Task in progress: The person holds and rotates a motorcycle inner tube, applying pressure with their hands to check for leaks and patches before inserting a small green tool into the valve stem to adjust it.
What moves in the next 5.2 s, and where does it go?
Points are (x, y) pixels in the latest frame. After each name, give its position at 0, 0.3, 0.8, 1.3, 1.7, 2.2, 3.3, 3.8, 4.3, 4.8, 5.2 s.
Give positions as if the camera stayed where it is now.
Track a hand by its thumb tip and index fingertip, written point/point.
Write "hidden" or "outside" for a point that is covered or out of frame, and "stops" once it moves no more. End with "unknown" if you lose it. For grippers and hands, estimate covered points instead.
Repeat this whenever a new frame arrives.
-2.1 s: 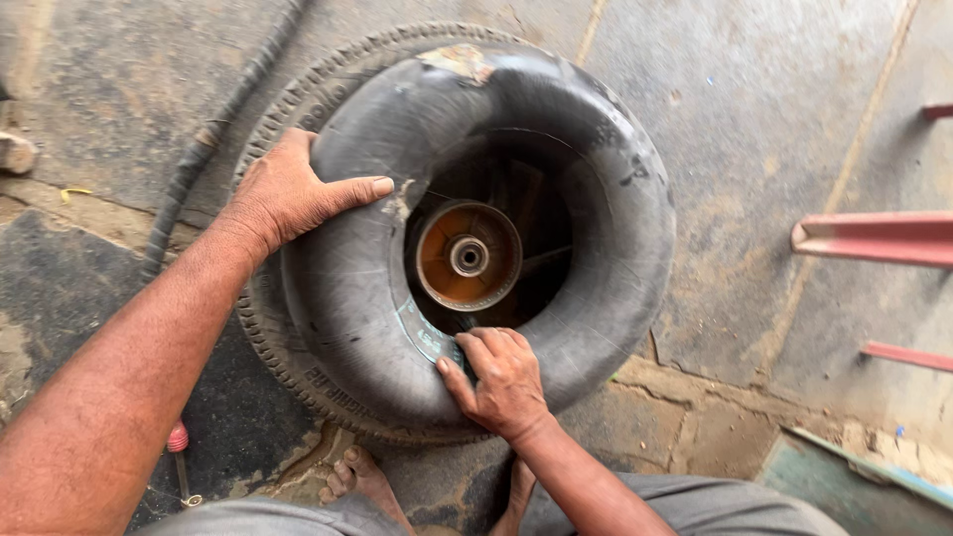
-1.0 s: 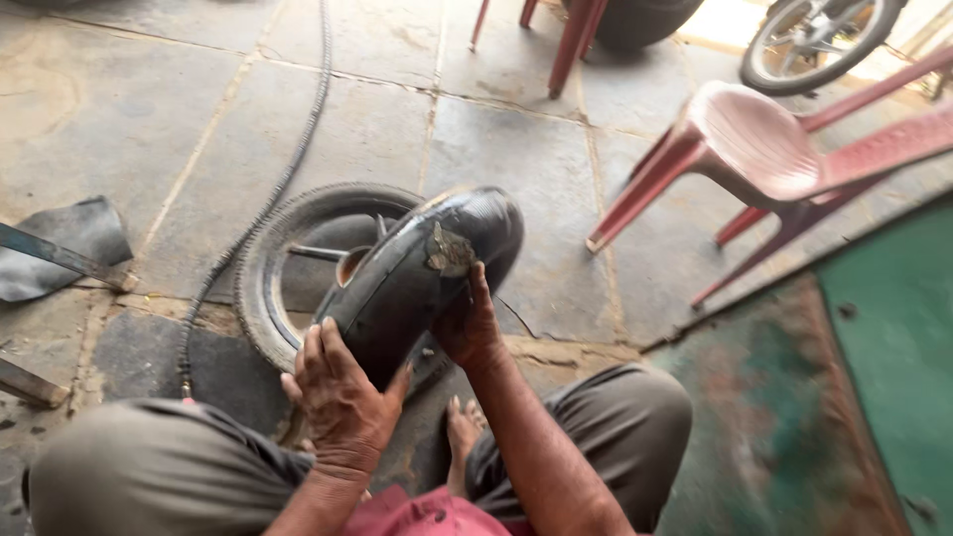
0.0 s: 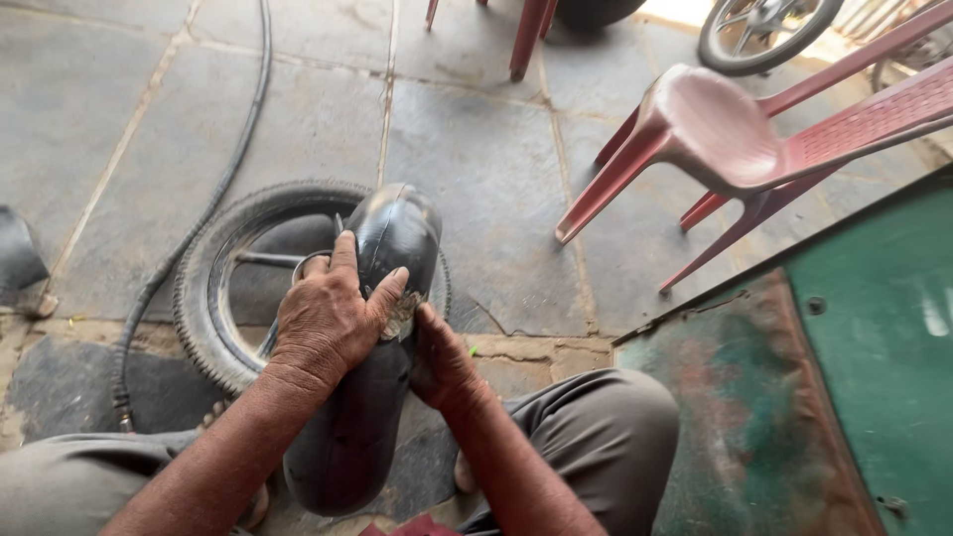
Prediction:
inflated black inner tube: (365, 350) (378, 345) (374, 337) (375, 330) (369, 330) (366, 331) (360, 330) (357, 327) (356, 337) stops
left hand: (405, 276)/(336, 232) (407, 288)/(344, 239) (391, 285)/(334, 245) (377, 271)/(331, 238) (377, 269)/(329, 237) (371, 273)/(325, 242) (355, 267)/(304, 236) (350, 264)/(298, 235) (377, 301)/(310, 248) (394, 333)/(322, 248) (352, 286)/(320, 248)
right hand: (424, 305)/(386, 297) (437, 283)/(393, 285) (409, 270)/(389, 267) (401, 279)/(433, 257) (391, 327)/(419, 274) (382, 327)/(426, 280) (396, 279)/(431, 257) (403, 262)/(391, 255) (397, 303)/(383, 277) (403, 297)/(391, 285) (389, 313)/(387, 274)

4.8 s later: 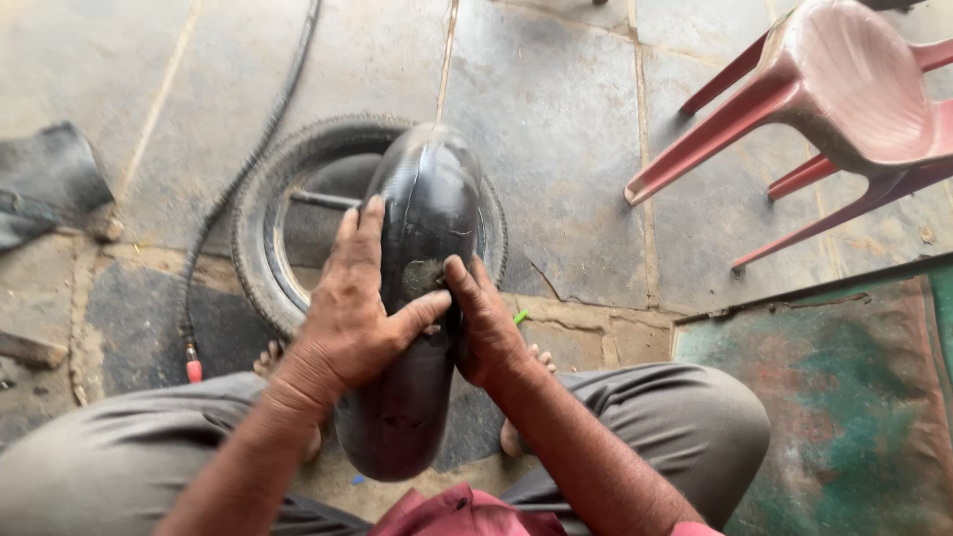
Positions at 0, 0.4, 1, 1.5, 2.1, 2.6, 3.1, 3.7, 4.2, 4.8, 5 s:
inflated black inner tube: (411, 302) (407, 299) (425, 286) (431, 285) (414, 303) (411, 300) (430, 302) (430, 293) (425, 290) (434, 294) (421, 293)
left hand: (442, 301)/(365, 198) (397, 243)/(363, 197) (408, 223)/(375, 182) (472, 296)/(372, 187) (423, 262)/(368, 206) (433, 278)/(357, 208) (463, 334)/(378, 216) (424, 271)/(375, 209) (411, 261)/(370, 211) (432, 275)/(374, 218) (454, 287)/(349, 215)
right hand: (454, 261)/(438, 242) (440, 281)/(435, 230) (445, 279)/(459, 237) (471, 242)/(454, 214) (453, 294)/(452, 239) (441, 316)/(453, 236) (507, 228)/(447, 235) (453, 267)/(482, 223) (463, 289)/(484, 221) (465, 302)/(484, 221) (453, 309)/(483, 222)

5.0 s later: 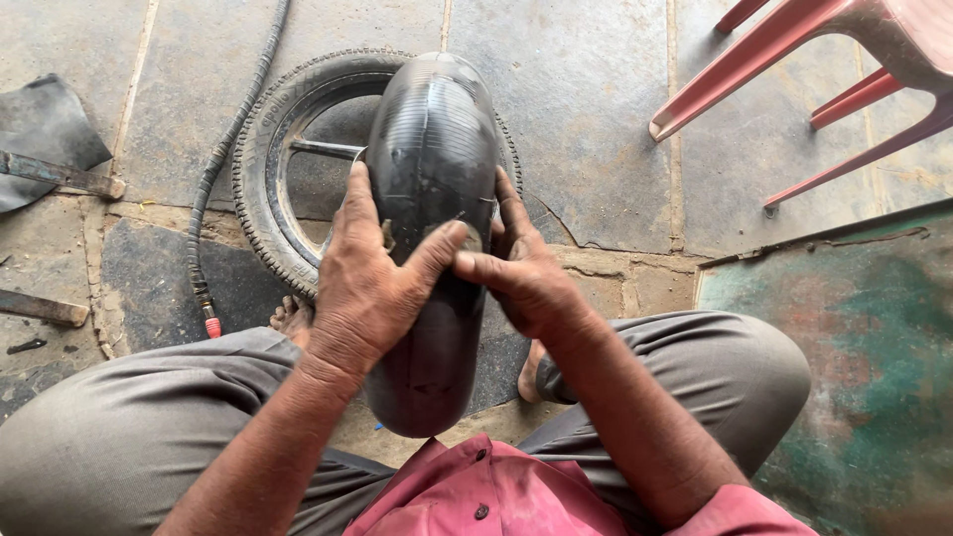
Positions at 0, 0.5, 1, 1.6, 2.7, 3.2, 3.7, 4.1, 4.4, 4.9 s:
inflated black inner tube: (430, 244) (424, 246) (438, 240) (423, 236) (423, 238) (434, 241) (417, 240) (412, 239) (419, 237) (408, 243)
left hand: (464, 235)/(350, 164) (453, 242)/(341, 165) (460, 280)/(363, 157) (443, 242)/(349, 156) (406, 208)/(345, 164) (433, 224)/(359, 165) (456, 286)/(335, 153) (422, 216)/(332, 173) (457, 289)/(337, 162) (399, 196)/(324, 173)
right hand: (463, 259)/(493, 166) (479, 217)/(460, 175) (480, 187)/(472, 161) (463, 230)/(483, 169) (457, 253)/(474, 166) (478, 201)/(471, 166) (465, 246)/(470, 173) (463, 251)/(462, 175) (471, 224)/(470, 172) (437, 291)/(457, 193)

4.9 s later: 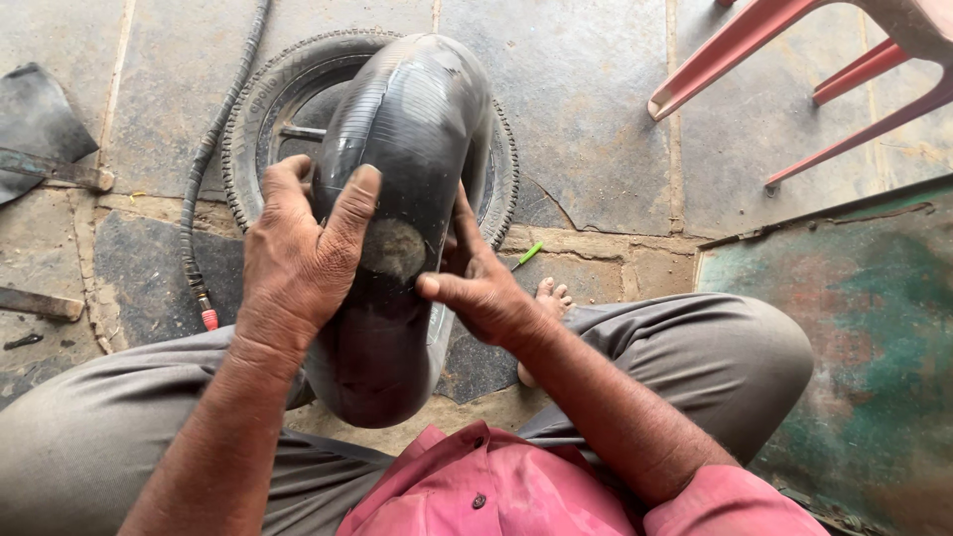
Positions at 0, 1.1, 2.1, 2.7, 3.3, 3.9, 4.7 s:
inflated black inner tube: (398, 231) (390, 226) (406, 254) (411, 269) (454, 196) (401, 225) (452, 242)
left hand: (386, 181)/(309, 159) (391, 197)/(311, 157) (406, 199)/(334, 134) (416, 208)/(319, 147) (466, 267)/(376, 155) (416, 195)/(315, 140) (491, 306)/(383, 162)
right hand: (427, 280)/(448, 177) (422, 272)/(389, 234) (438, 232)/(436, 176) (462, 268)/(441, 192) (496, 231)/(480, 176) (437, 308)/(434, 202) (527, 178)/(468, 186)

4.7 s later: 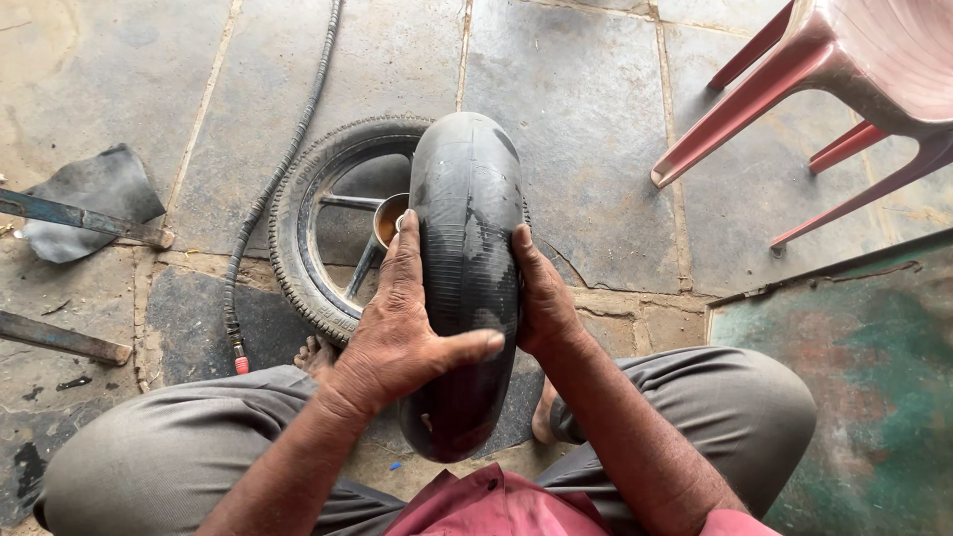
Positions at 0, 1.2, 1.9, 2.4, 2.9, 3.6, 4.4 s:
inflated black inner tube: (462, 286) (469, 282) (426, 238) (455, 248) (451, 254) stops
left hand: (496, 344)/(402, 216) (507, 374)/(432, 220) (440, 267)/(360, 206) (471, 287)/(390, 221) (447, 266)/(376, 208) (421, 236)/(386, 193) (422, 237)/(381, 200)
right hand: (528, 229)/(477, 237) (534, 203)/(477, 217) (453, 321)/(460, 245) (516, 228)/(467, 232) (469, 287)/(475, 235) (422, 374)/(427, 319) (441, 215)/(425, 188)

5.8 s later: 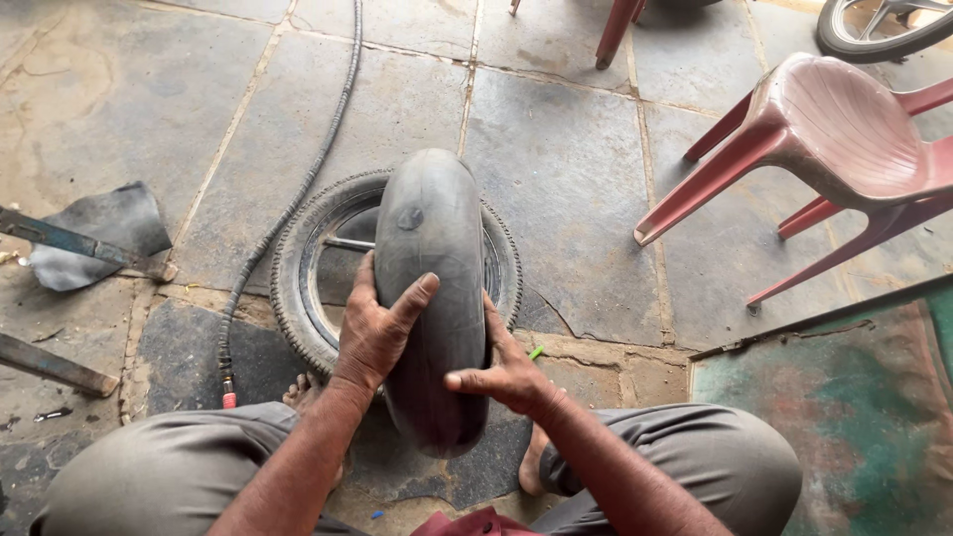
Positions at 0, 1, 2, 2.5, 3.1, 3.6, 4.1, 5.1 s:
inflated black inner tube: (430, 302) (433, 293) (487, 318) (450, 306) (482, 310) (427, 330) (440, 339) (445, 337)
left hand: (435, 289)/(387, 250) (447, 300)/(385, 252) (508, 372)/(439, 287) (457, 312)/(386, 258) (499, 373)/(428, 292) (440, 300)/(363, 252) (435, 290)/(377, 262) (424, 278)/(388, 263)
right hand: (451, 381)/(483, 290) (460, 355)/(478, 279) (527, 257)/(544, 224) (475, 335)/(503, 255) (543, 271)/(503, 275) (466, 335)/(456, 295) (466, 290)/(491, 233) (439, 331)/(462, 263)

